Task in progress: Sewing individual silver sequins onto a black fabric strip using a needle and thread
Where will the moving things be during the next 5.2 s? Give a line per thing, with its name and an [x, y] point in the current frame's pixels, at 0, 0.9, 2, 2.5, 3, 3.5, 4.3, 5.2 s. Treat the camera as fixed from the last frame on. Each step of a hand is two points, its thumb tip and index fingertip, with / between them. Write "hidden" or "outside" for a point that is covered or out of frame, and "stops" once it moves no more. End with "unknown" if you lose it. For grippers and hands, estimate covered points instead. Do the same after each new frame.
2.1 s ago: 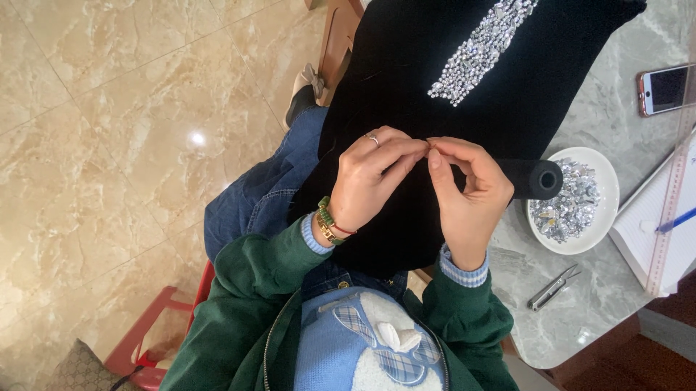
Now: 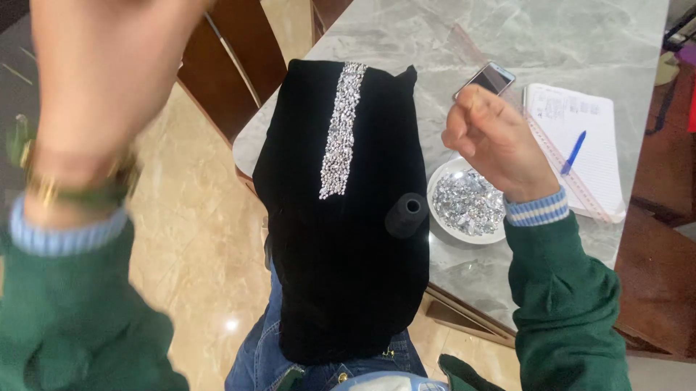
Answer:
length of black thread: hidden [353, 198] [371, 202] [313, 228] [303, 225] [328, 237] [284, 248] [315, 240]
thin sewing needle: hidden [266, 260] [310, 226] [186, 271] [168, 303] [189, 285] [124, 344] [170, 322]
left hand: outside/[138, 3] [250, 248]/[257, 257] [304, 234]/[312, 237] [179, 288]/[185, 282] [160, 319]/[164, 312] [180, 294]/[183, 297] [112, 360]/[117, 357] [152, 331]/[159, 332]
right hand: [468, 101]/[463, 109] [449, 150]/[452, 161] [477, 161]/[476, 171] [433, 178]/[438, 189] [423, 142]/[425, 153] [478, 172]/[480, 186] [422, 149]/[426, 162] [456, 153]/[457, 159]

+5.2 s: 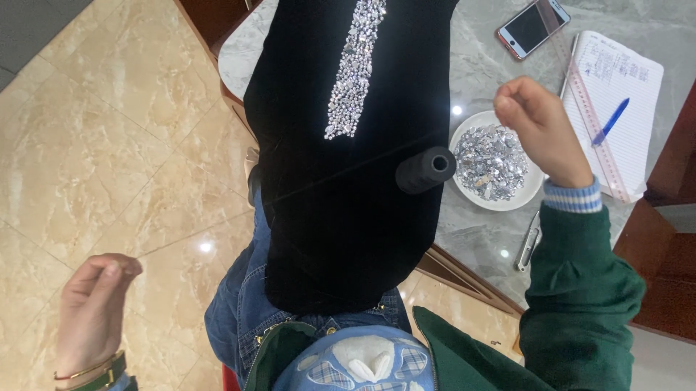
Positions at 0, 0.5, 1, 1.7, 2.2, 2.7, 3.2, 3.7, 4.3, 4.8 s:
length of black thread: [315, 185] hidden hidden hidden [289, 162] [275, 182] [292, 214] [361, 201] [442, 164] [456, 188]
thin sewing needle: [138, 257] hidden hidden hidden hidden hidden [451, 139] [440, 162] [442, 163] [455, 187]
left hand: [116, 266]/[125, 267] [360, 233]/[362, 235] [424, 142]/[436, 143] [283, 132]/[288, 140] [47, 247]/[55, 246] [46, 285]/[48, 292] [123, 295]/[129, 292] [292, 210]/[288, 188] [439, 162]/[442, 164] [448, 190]/[450, 187]
right hand: [499, 101]/[497, 108] [490, 158]/[482, 163] [471, 172]/[461, 168] [506, 141]/[498, 146] [537, 56]/[531, 71] [469, 80]/[467, 95] [453, 133]/[456, 146] [444, 159]/[446, 170] [448, 163]/[444, 145] [462, 191]/[464, 186]

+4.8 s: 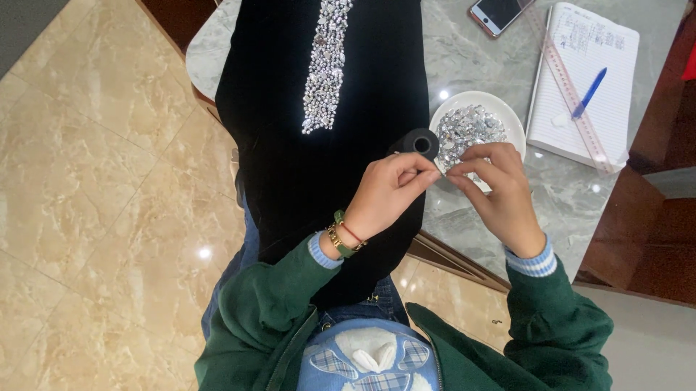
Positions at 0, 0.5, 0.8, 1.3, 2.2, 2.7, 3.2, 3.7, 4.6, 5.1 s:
length of black thread: [444, 175] [445, 139] [440, 165] [435, 146] hidden hidden hidden hidden [358, 90] [245, 139]
thin sewing needle: [443, 174] [440, 145] [432, 158] [427, 145] hidden hidden hidden hidden hidden hidden
left hand: [435, 177]/[437, 174] [435, 149]/[436, 147] [425, 159]/[425, 157] [421, 146]/[424, 146] [422, 172]/[421, 173] [451, 234]/[453, 231] [448, 238]/[450, 237] [442, 231]/[443, 229] [148, 65]/[100, 52] [18, 178]/[11, 170]
right hand: [450, 177]/[451, 172] [462, 126]/[461, 129] [451, 169]/[453, 170] [446, 151]/[447, 145] [493, 132]/[491, 138] [437, 147]/[445, 147] [426, 149]/[435, 153] [423, 157]/[425, 146] [482, 96]/[486, 99] [442, 125]/[440, 119]

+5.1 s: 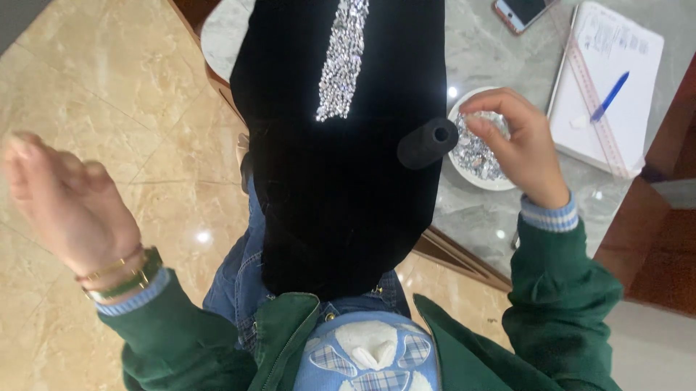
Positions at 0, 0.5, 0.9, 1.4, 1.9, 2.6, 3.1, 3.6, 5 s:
metal thread snips: [517, 238] [530, 215] [540, 213] [365, 193] [360, 180] [487, 210] stops
length of black thread: [261, 122] [223, 247] [228, 230] [216, 239] [246, 212] [258, 192] [346, 212] [325, 201] [359, 228]
thin sewing needle: hidden [188, 237] [197, 239] [188, 249] [205, 243] [303, 208] [346, 212] hidden hidden
left hand: [31, 148]/[25, 140] [177, 240]/[178, 244] [185, 241]/[192, 245] [173, 248]/[181, 253] [192, 240]/[199, 244] [292, 210]/[299, 208] [340, 216]/[341, 215] [299, 188]/[300, 188] [341, 202]/[338, 194]
right hand: [467, 119]/[465, 112] [512, 221]/[534, 208] [547, 226]/[552, 212] [363, 202]/[371, 187] [362, 189]/[368, 184] [486, 217]/[496, 200] [346, 210]/[352, 203] [360, 204]/[360, 208] [375, 252]/[376, 249]

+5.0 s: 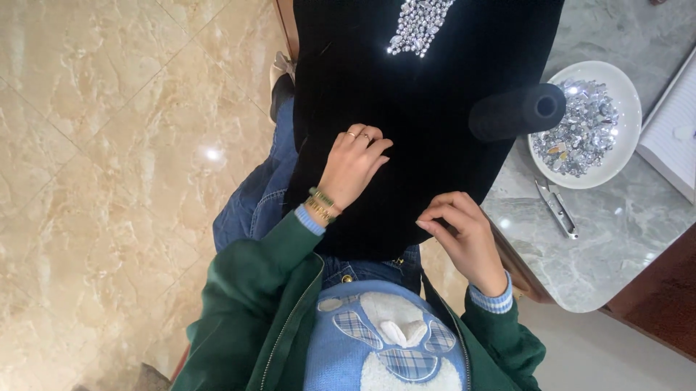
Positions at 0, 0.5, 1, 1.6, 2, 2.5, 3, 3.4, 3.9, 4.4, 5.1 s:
length of black thread: [405, 190] [427, 184] [435, 185] [348, 182] [434, 186] [433, 180] [344, 173] [337, 171] [340, 163] [451, 147] [383, 92]
left hand: [389, 156]/[389, 146] [419, 159]/[420, 159] [434, 185]/[434, 181] [428, 188]/[428, 185] [429, 191]/[429, 189] [428, 181]/[427, 181] [452, 199]/[456, 204] [437, 185]/[438, 187] [444, 161]/[449, 158] [438, 135]/[437, 137] [494, 132]/[517, 108]
right hand: [418, 221]/[420, 218] [430, 199]/[433, 197] [442, 180]/[446, 180] [447, 187]/[458, 174] [442, 181]/[447, 180] [439, 174]/[443, 177] [455, 164]/[454, 157] [446, 160]/[451, 172] [452, 156]/[471, 174] [460, 156]/[488, 170] [486, 179]/[435, 136]

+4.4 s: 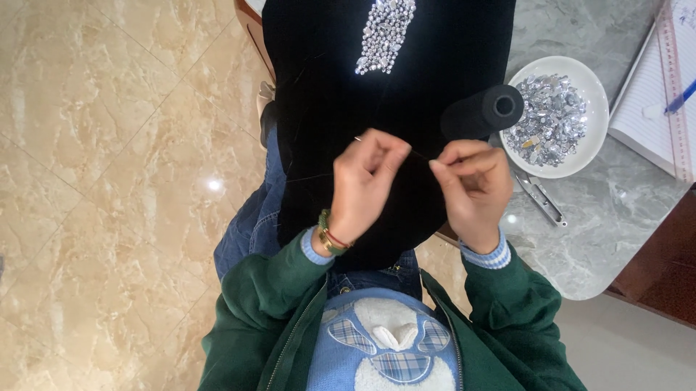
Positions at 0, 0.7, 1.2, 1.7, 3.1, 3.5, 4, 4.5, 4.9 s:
length of black thread: [419, 153] [352, 110] [312, 84] [313, 98] [341, 131] [343, 134] [324, 135] [322, 139] [319, 143]
thin sewing needle: hidden hidden hidden hidden [506, 172] [506, 172] [506, 172] [485, 176] [506, 186]
left hand: [404, 144]/[404, 146] [448, 136]/[465, 112] unknown
right hand: [430, 161]/[456, 171] [455, 180]/[405, 145] [556, 152]/[549, 156] [586, 166]/[576, 174] [516, 181]/[515, 182] [498, 174]/[504, 177] [517, 185]/[514, 181] [484, 177]/[487, 182] [508, 188]/[512, 193]

